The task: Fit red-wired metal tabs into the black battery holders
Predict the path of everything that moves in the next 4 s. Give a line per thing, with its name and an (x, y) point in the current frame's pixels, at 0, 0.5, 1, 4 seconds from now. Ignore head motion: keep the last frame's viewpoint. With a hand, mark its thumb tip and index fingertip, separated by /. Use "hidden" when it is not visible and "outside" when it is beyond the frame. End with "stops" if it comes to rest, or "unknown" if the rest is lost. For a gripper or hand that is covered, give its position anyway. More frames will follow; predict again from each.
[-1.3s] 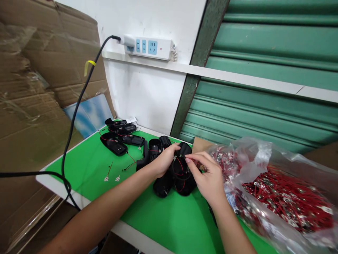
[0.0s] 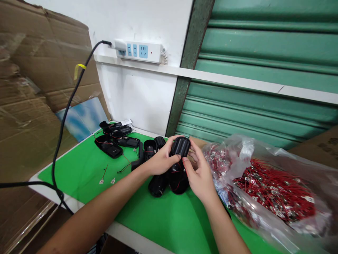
left hand: (183, 157)/(184, 137) (185, 157)/(184, 136) (184, 158)/(186, 138) (106, 250)/(119, 246)
right hand: (184, 155)/(188, 138) (184, 156)/(189, 139) (184, 157)/(189, 141) (177, 163)/(168, 160)

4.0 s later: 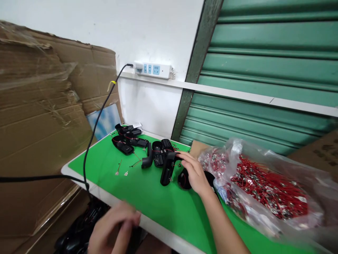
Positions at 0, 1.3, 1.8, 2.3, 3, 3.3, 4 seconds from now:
black battery holder: (168, 169) (187, 158) (191, 154) (189, 151) stops
left hand: (129, 213)/(137, 213) (186, 145)/(197, 153) (190, 160)/(193, 144) (186, 156)/(187, 140) (187, 155)/(192, 142) stops
right hand: (181, 160)/(173, 157) (194, 150)/(196, 146) (198, 150)/(198, 151) (193, 153)/(191, 152) (192, 155)/(194, 148) (193, 156)/(194, 149) (193, 156)/(191, 153)

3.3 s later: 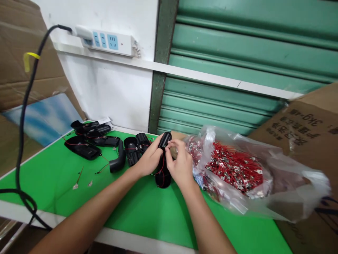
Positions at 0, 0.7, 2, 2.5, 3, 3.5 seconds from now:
right hand: (169, 148)/(169, 141) (169, 149)/(167, 146) (166, 149)/(175, 132) stops

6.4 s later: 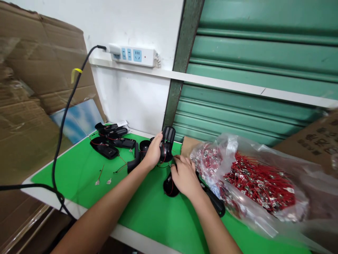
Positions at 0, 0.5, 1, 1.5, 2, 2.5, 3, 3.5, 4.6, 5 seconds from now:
black battery holder: hidden (167, 147) (172, 152) (172, 152) (174, 153) (174, 154) (174, 154) (175, 155) (177, 153) (176, 152)
red-wired metal tab: hidden (182, 150) (184, 152) (187, 148) (190, 150) (179, 153) (179, 153) (178, 155) hidden hidden
right hand: (174, 164)/(171, 161) (185, 153)/(179, 152) (187, 152)/(182, 152) (188, 150)/(190, 144) (193, 149)/(190, 149) (182, 154)/(178, 154) (181, 154)/(178, 154) (181, 155)/(178, 156) (182, 153)/(184, 139) (181, 154)/(184, 139)

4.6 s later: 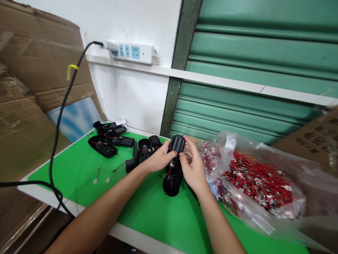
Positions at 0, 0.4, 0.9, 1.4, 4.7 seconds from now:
black battery holder: (172, 183) (172, 183) (172, 183) (172, 183) (178, 167)
left hand: (177, 152)/(178, 145) (178, 152)/(178, 144) (180, 153)/(179, 144) (180, 152)/(180, 145) (189, 145)/(186, 174)
right hand: (180, 152)/(183, 137) (179, 152)/(182, 137) (179, 153)/(184, 138) (179, 152)/(184, 138) (187, 147)/(185, 146)

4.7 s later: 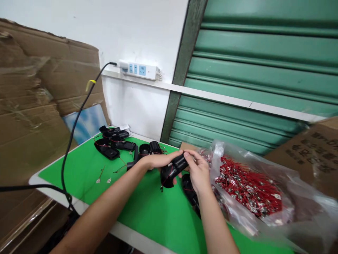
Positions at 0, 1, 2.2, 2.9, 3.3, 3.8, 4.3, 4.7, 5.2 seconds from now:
black battery holder: (174, 169) hidden (170, 159) (170, 159) (170, 159) (170, 160) (173, 159) stops
right hand: (183, 152)/(182, 152) (176, 154)/(181, 152) (174, 160)/(175, 148) (175, 160)/(178, 149) (174, 160)/(175, 151) (174, 161)/(174, 154) (176, 158)/(181, 143) (173, 160)/(180, 145) (172, 160)/(181, 147)

